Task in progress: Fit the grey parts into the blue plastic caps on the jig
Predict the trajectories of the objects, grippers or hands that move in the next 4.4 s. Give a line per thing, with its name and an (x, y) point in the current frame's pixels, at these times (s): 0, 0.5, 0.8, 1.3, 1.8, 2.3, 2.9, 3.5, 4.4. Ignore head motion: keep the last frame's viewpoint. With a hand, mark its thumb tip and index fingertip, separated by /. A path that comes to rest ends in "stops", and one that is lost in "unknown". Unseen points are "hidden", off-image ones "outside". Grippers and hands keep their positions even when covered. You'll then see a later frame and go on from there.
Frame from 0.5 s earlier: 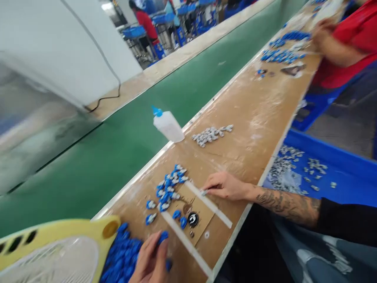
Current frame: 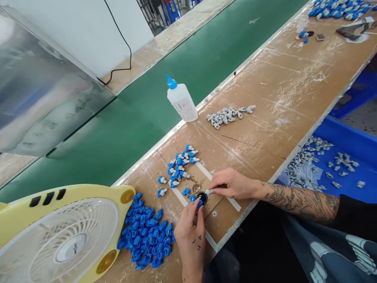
blue plastic cap: (200, 204) (195, 204) (194, 205) (181, 196) hidden hidden hidden hidden hidden
small grey part: (208, 192) (206, 195) (199, 202) (187, 194) hidden hidden hidden hidden hidden
blue plastic cap: hidden hidden hidden hidden hidden (166, 210) (197, 205) (198, 204) (192, 205)
small grey part: hidden hidden hidden hidden hidden (228, 147) (213, 183) (210, 189) (198, 203)
left hand: (199, 207)/(201, 200) (197, 205)/(193, 203) (197, 206)/(192, 205) (182, 197)/(177, 195) (155, 201)/(157, 197) (165, 212)/(166, 203) (198, 208)/(195, 202) (198, 207)/(194, 204) (196, 206)/(191, 204)
right hand: (208, 192)/(205, 194) (207, 195)/(206, 197) (201, 204)/(198, 204) (194, 196)/(188, 192) (231, 125)/(227, 121) (229, 147)/(224, 146) (214, 183)/(209, 186) (211, 190)/(210, 192) (197, 206)/(195, 207)

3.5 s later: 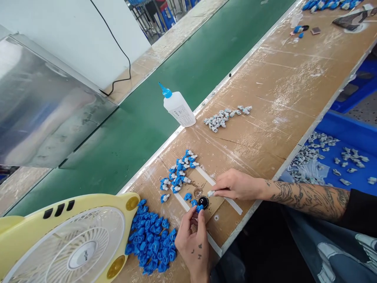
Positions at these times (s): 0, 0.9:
small grey part: (211, 193) (199, 208)
right hand: (211, 194)/(211, 196) (198, 211)/(197, 211)

